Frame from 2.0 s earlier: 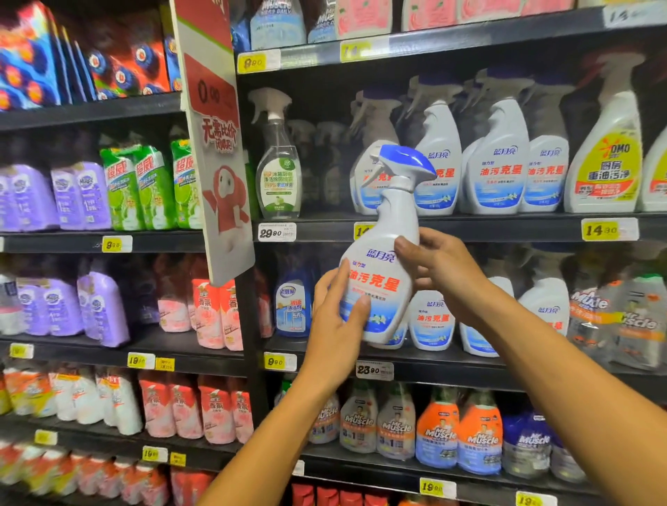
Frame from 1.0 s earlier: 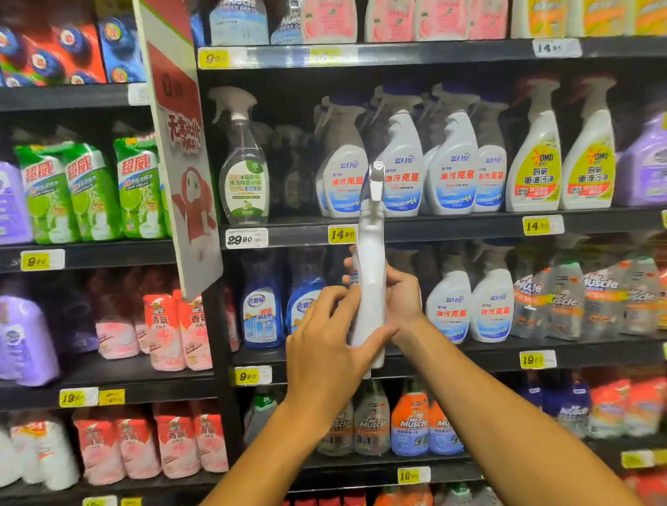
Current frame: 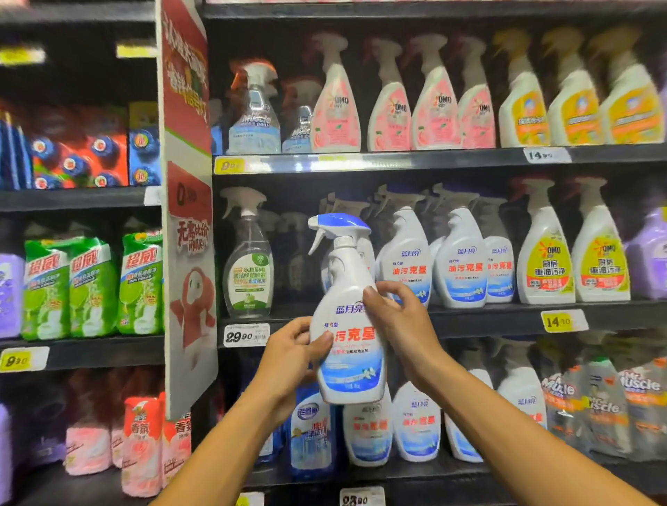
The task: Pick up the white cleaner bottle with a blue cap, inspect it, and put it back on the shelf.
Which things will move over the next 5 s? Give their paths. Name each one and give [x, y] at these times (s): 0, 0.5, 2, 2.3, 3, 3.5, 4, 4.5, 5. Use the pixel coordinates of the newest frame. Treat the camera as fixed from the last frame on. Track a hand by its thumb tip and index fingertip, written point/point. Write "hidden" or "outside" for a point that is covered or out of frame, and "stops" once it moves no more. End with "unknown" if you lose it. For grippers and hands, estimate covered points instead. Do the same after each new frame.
white spray bottle with blue cap: [349, 318] [354, 268] [352, 261] [351, 260] [350, 270] stops
white spray bottle with blue cap: [405, 254] [405, 254] [405, 254] [404, 258] [413, 256] [443, 278] [470, 416] outside outside
left hand: [332, 334]/[333, 326] [344, 267]/[346, 269] [347, 288]/[336, 258] [347, 288]/[337, 261] [309, 269]/[303, 261] [281, 284]/[287, 275] [268, 424]/[283, 409] outside outside
right hand: [363, 295]/[369, 288] [365, 256]/[364, 247] [400, 257]/[428, 233] [393, 270]/[422, 242] [405, 266]/[428, 236] [437, 291]/[457, 262] [463, 445]/[478, 397] outside outside

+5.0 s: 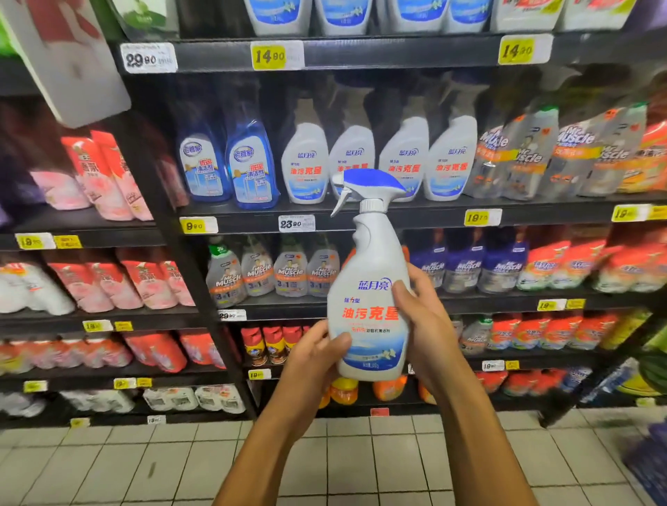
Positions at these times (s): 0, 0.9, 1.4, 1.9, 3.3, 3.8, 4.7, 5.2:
white spray bottle with blue cap: [368, 289] [357, 284] [320, 259] [303, 258] [301, 259] [306, 259] [298, 254] [301, 239]
left hand: [353, 332]/[356, 319] [336, 313]/[340, 295] [302, 295]/[314, 275] [283, 297]/[295, 274] [288, 303]/[285, 271] [283, 296]/[299, 272] [290, 278]/[295, 251] [280, 244]/[299, 241]
right hand: [389, 284]/[387, 264] [383, 230]/[367, 229] [305, 245]/[326, 190] [317, 205]/[316, 184] [324, 156]/[313, 190] [312, 169]/[307, 189] [287, 157]/[296, 190] [308, 135]/[288, 159]

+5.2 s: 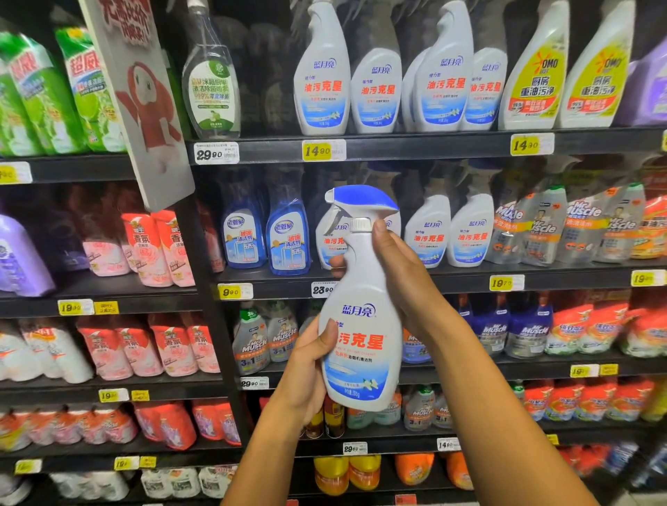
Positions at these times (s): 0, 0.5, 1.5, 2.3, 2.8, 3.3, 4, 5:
white spray bottle with blue cap: [362, 313] [365, 306] [365, 311] [365, 328] [356, 332] [362, 329] [338, 314] [360, 321]
left hand: [343, 318]/[351, 312] [341, 320]/[348, 312] [331, 323]/[368, 316] [324, 336]/[362, 328] [321, 338]/[355, 330] [334, 339]/[365, 333] [299, 325]/[340, 314] [333, 299]/[348, 301]
right hand: [371, 222]/[346, 240] [383, 217]/[350, 235] [367, 234]/[360, 249] [382, 272]/[359, 279] [362, 307]/[350, 291] [365, 311]/[361, 293] [366, 324]/[362, 287] [378, 304]/[366, 300]

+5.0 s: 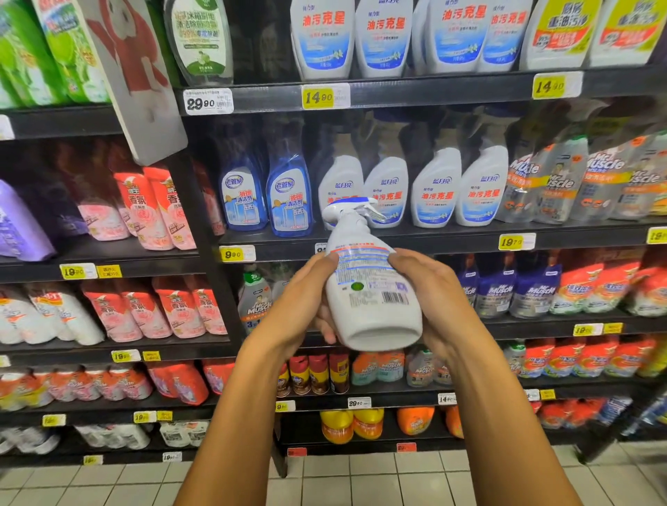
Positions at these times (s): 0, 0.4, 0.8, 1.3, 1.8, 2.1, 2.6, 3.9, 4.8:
white spray bottle with blue cap: [367, 276] [363, 228] [350, 208] [344, 198] [350, 231] [361, 243] [339, 256] [344, 241] [366, 280]
left hand: [339, 254]/[354, 257] [327, 200]/[347, 224] [321, 190]/[345, 207] [307, 178]/[334, 188] [333, 222]/[331, 188] [345, 272]/[326, 207] [344, 281]/[330, 239] [334, 278]/[324, 236] [360, 286]/[353, 252]
right hand: [386, 259]/[373, 254] [378, 206]/[373, 218] [351, 211]/[370, 171] [379, 186]/[367, 164] [366, 229]/[356, 214] [365, 287]/[365, 232] [361, 265]/[368, 219] [417, 158]/[382, 156] [371, 234]/[355, 212]

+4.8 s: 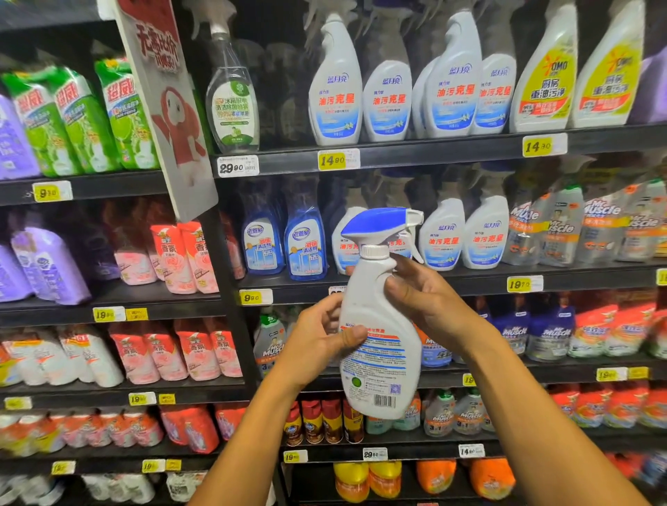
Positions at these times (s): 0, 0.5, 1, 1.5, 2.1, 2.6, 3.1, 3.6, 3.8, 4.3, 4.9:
white spray bottle with blue cap: [378, 326] [370, 318] [363, 289] [331, 296] [344, 236] [386, 157] [399, 80] [395, 83] [393, 83] stops
left hand: [373, 331]/[365, 299] [355, 304]/[376, 308] [332, 300]/[360, 292] [284, 289]/[330, 293] [315, 250]/[330, 253] [361, 161]/[371, 165] [395, 103]/[395, 65] [390, 105]/[382, 57] [386, 107]/[383, 52] [385, 117]/[379, 62] [386, 116]/[379, 64]
right hand: [381, 283]/[367, 264] [343, 279]/[343, 251] [325, 240]/[366, 218] [336, 244]/[334, 217] [342, 186]/[347, 170] [391, 141]/[398, 124] [412, 50]/[412, 54] [407, 60]/[410, 57] [404, 65]/[405, 60] [402, 94]/[413, 52] [401, 98]/[411, 52]

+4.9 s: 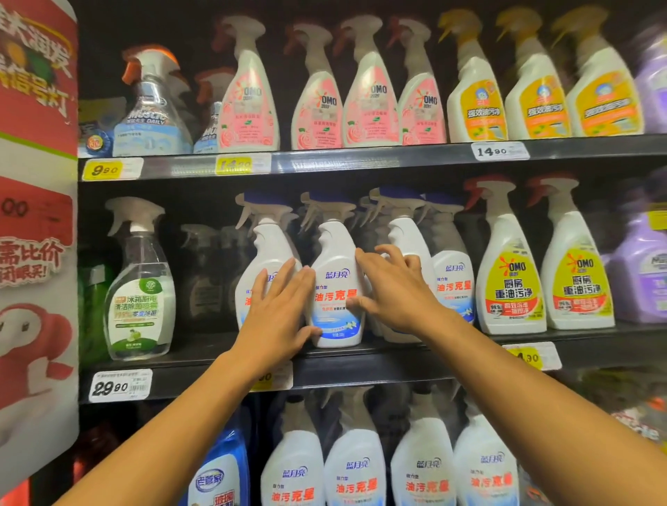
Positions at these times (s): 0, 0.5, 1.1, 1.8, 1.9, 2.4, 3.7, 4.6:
white spray bottle with blue cap: [410, 261] [410, 261] [411, 277] [409, 434] outside outside hidden outside
left hand: [326, 320]/[315, 264] [322, 279]/[320, 255] [350, 315]/[361, 297] outside/[388, 480] outside unknown
right hand: [345, 298]/[353, 252] [428, 256]/[446, 230] [410, 274]/[422, 263] [423, 460]/[425, 420] outside/[411, 482] outside outside outside

